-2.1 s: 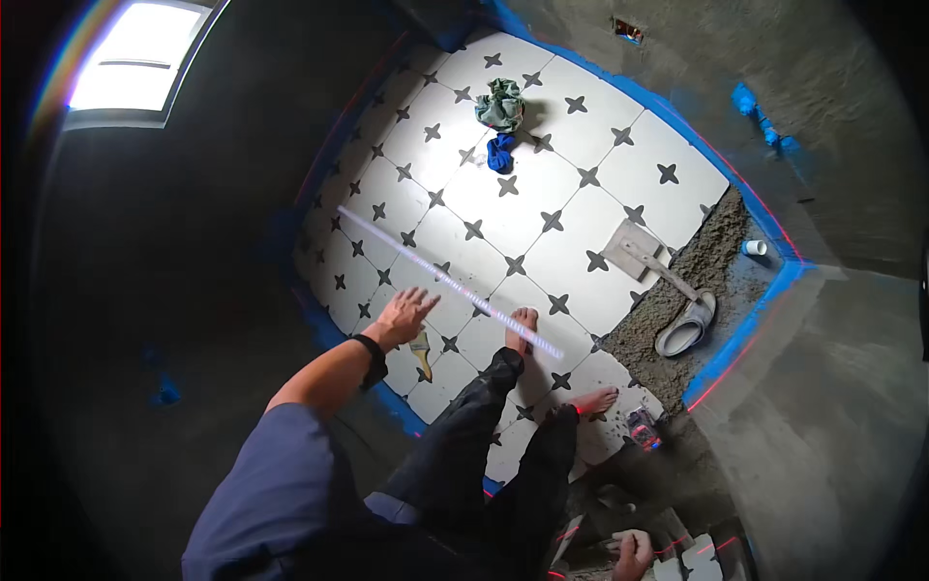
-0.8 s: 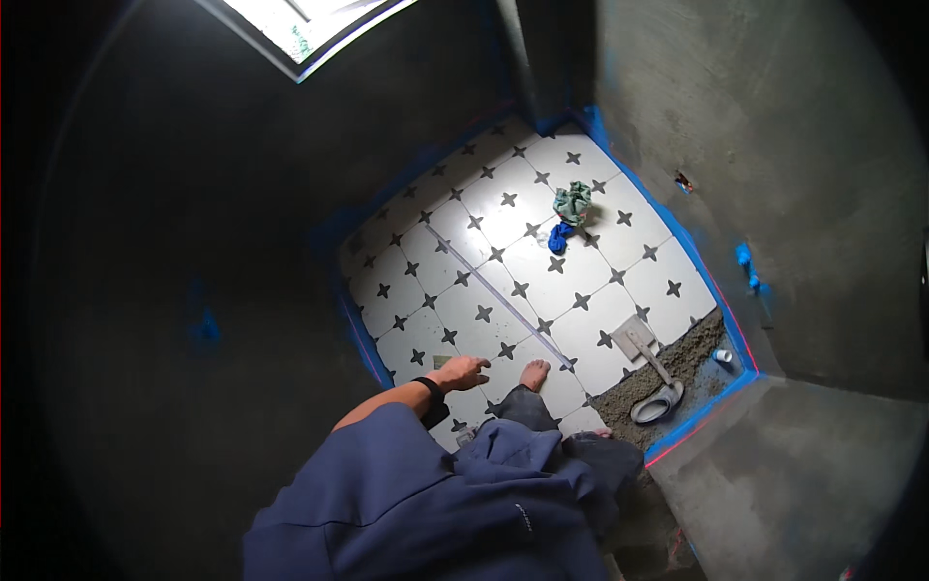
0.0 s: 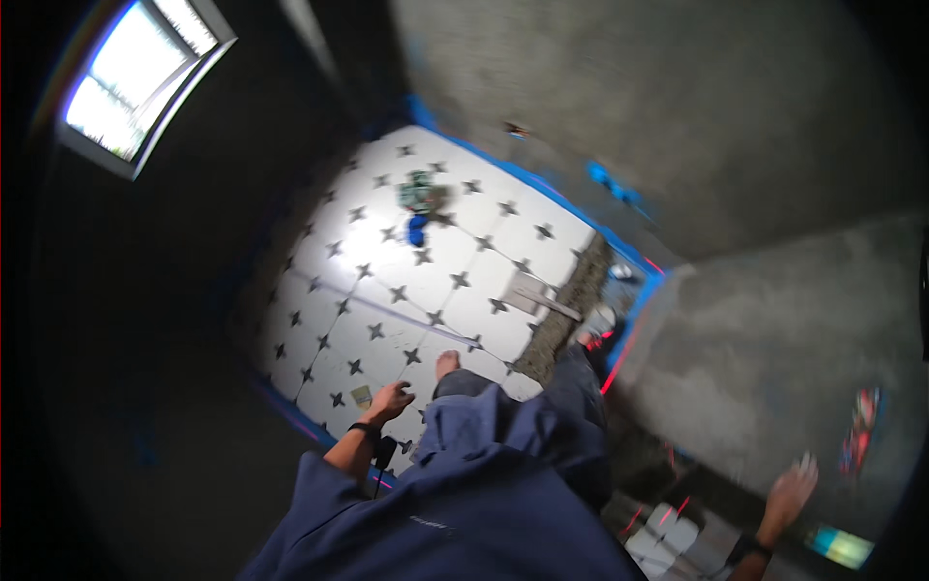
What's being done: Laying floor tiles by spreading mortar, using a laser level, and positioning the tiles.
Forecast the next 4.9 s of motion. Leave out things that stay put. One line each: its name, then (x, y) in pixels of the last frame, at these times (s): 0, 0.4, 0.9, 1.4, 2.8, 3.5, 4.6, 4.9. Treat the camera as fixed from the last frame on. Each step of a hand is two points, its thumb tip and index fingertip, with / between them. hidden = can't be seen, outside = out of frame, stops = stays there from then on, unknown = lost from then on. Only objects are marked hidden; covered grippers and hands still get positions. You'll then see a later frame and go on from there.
left hand: (414, 396)/(408, 385) (402, 386)/(397, 373) (395, 396)/(391, 382) (402, 370)/(402, 357) (418, 381)/(416, 371) stops
right hand: (793, 473)/(800, 462) (783, 481)/(792, 472) (782, 481)/(790, 472) (779, 486)/(788, 476) stops

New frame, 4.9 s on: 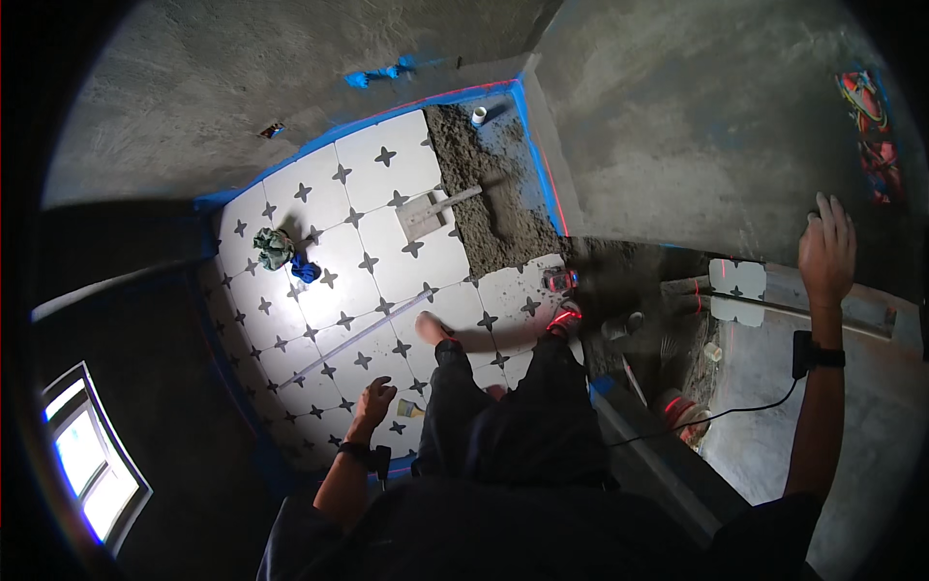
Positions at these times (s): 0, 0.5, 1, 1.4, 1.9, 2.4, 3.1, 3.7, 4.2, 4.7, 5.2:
left hand: (394, 389)/(389, 380) (398, 388)/(392, 379) (403, 385)/(397, 377) (401, 387)/(397, 378) (423, 382)/(415, 374) (560, 427)/(547, 428) (659, 422)/(647, 425) (673, 421)/(663, 424) (648, 419)/(633, 423) (644, 515)/(619, 523) (533, 408)/(509, 400)
right hand: (814, 226)/(816, 217) (813, 226)/(815, 218) (817, 229)/(819, 220) (813, 229)/(814, 219) (813, 233)/(813, 226) (758, 295)/(755, 287) (742, 288)/(725, 279) (736, 278)/(722, 272) (734, 276)/(725, 273) (748, 295)/(739, 294) (672, 279)/(662, 270)

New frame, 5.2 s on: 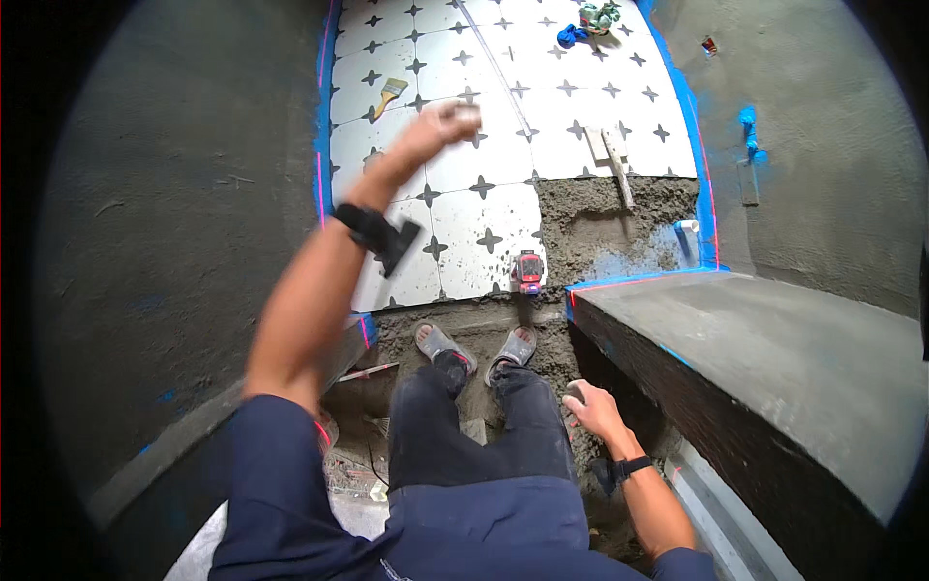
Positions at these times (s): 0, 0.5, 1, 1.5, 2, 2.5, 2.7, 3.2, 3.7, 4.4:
red and black laser level: (528, 270) (528, 270) (533, 279) (534, 280) (534, 279) (536, 280) (536, 279) (537, 279) (537, 275) (521, 244)
left hand: (479, 117)/(478, 108) (498, 270)/(492, 263) (516, 286)/(515, 277) (515, 286)/(517, 273) (516, 281)/(517, 269) (513, 279)/(517, 270) (513, 279)/(518, 269) (513, 277)/(517, 267) (512, 274)/(515, 263) (468, 244)/(464, 229)
right hand: (567, 400)/(574, 388) (558, 293)/(557, 292) (546, 283)/(545, 278) (543, 284)/(541, 279) (539, 282)/(537, 278) (535, 277)/(533, 273) (534, 277)/(532, 273) (537, 281)/(536, 278) (533, 271)/(531, 267) (519, 244)/(518, 240)

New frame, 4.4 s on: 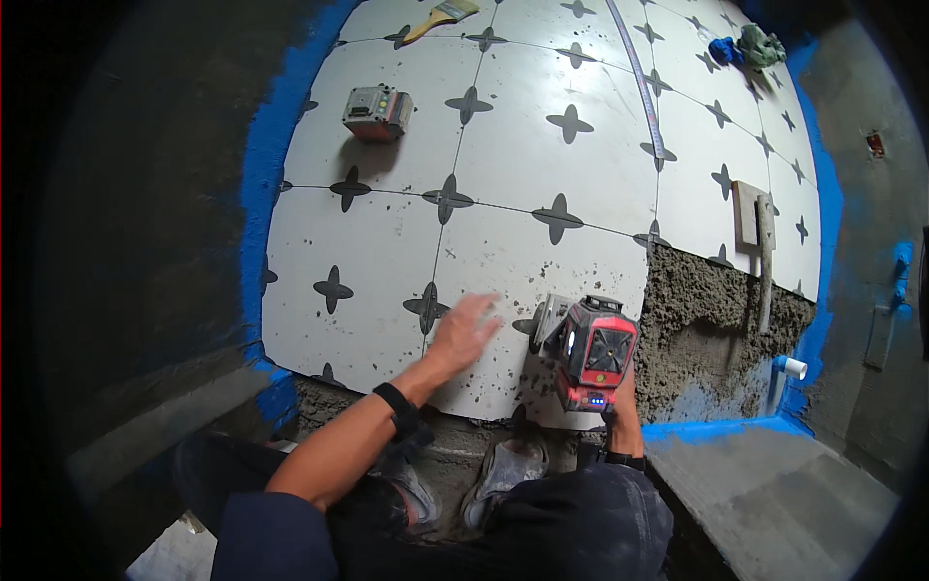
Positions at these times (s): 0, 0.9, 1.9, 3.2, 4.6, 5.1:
red and black laser level: (595, 353) (540, 175) (522, 134) (515, 130) stops
left hand: (497, 323)/(497, 288) (431, 352)/(424, 282) (433, 353)/(428, 284) (385, 301)/(398, 269) (278, 578)/(275, 571) outside/(279, 580)
right hand: (594, 354)/(591, 343) (541, 202)/(539, 193) (534, 160)/(527, 154) (531, 364)/(528, 366) outside outside

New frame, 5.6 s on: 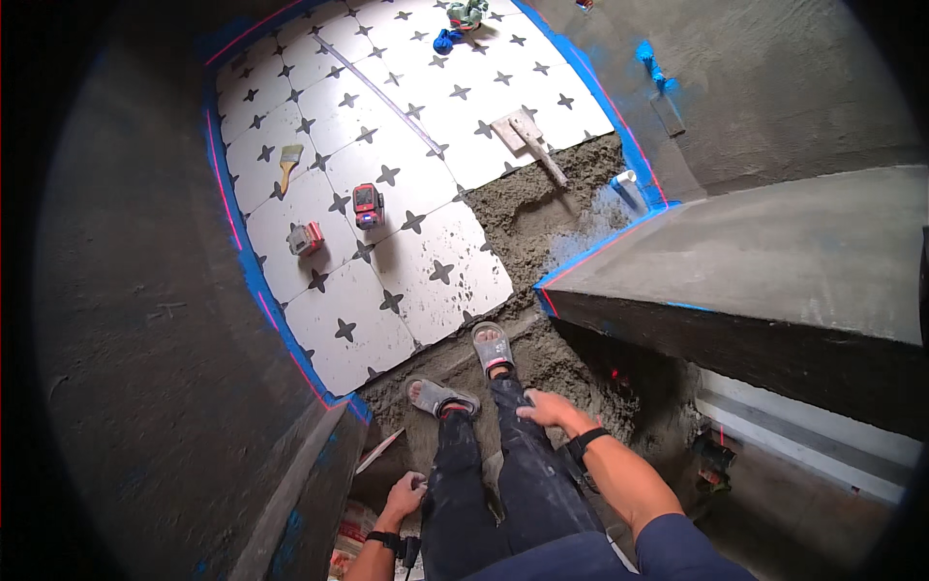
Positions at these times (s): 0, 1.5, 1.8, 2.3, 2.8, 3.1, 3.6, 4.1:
wooden float with handle: (523, 137) (512, 141) (475, 215) (408, 298) (378, 308) stops
left hand: (426, 489)/(423, 481) (334, 405)/(323, 400) (335, 377)/(327, 369) (346, 367)/(335, 360) (346, 380)/(340, 374) (375, 431)/(370, 420) (395, 473)/(386, 472) (398, 487)/(391, 490)
right hand: (517, 413)/(528, 396) (509, 178)/(516, 176) (494, 279)/(503, 266) (468, 327)/(463, 312) (474, 331)/(467, 318) (522, 384)/(517, 367) (564, 506)/(561, 507) (566, 542)/(568, 537)

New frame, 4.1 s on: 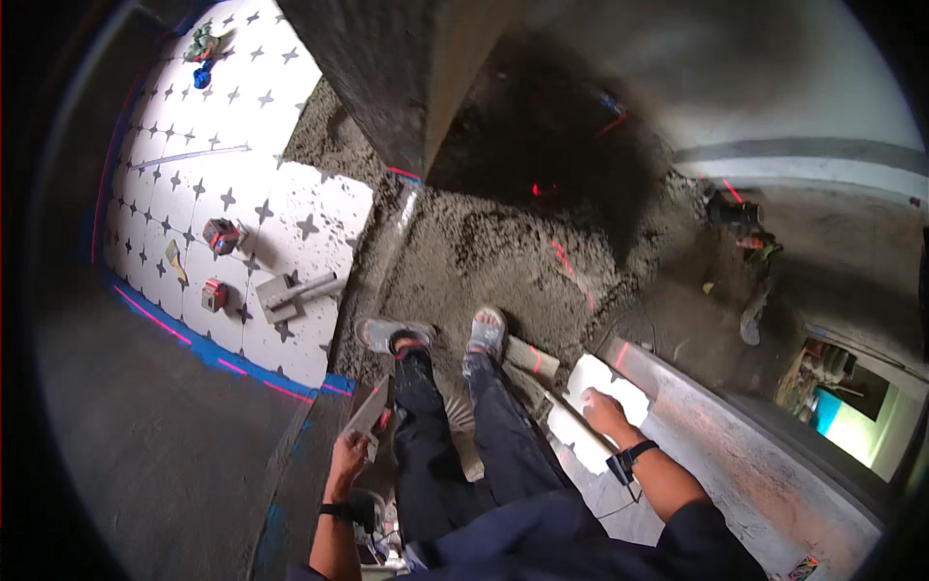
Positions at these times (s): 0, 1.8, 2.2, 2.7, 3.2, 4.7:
long-handled shovel: (557, 401) (567, 409) (555, 396) (577, 379) (566, 344) (553, 330)
left hand: (364, 438)/(364, 444) (419, 370)/(411, 370) (568, 278)/(549, 274) (571, 356)/(568, 358) (587, 403)/(581, 405) (560, 382)/(556, 391)
right hand: (585, 408)/(587, 400) (615, 471)/(624, 462) (613, 477)/(622, 461) (588, 520)/(598, 506) outside/(547, 574) (543, 571)/(550, 563)

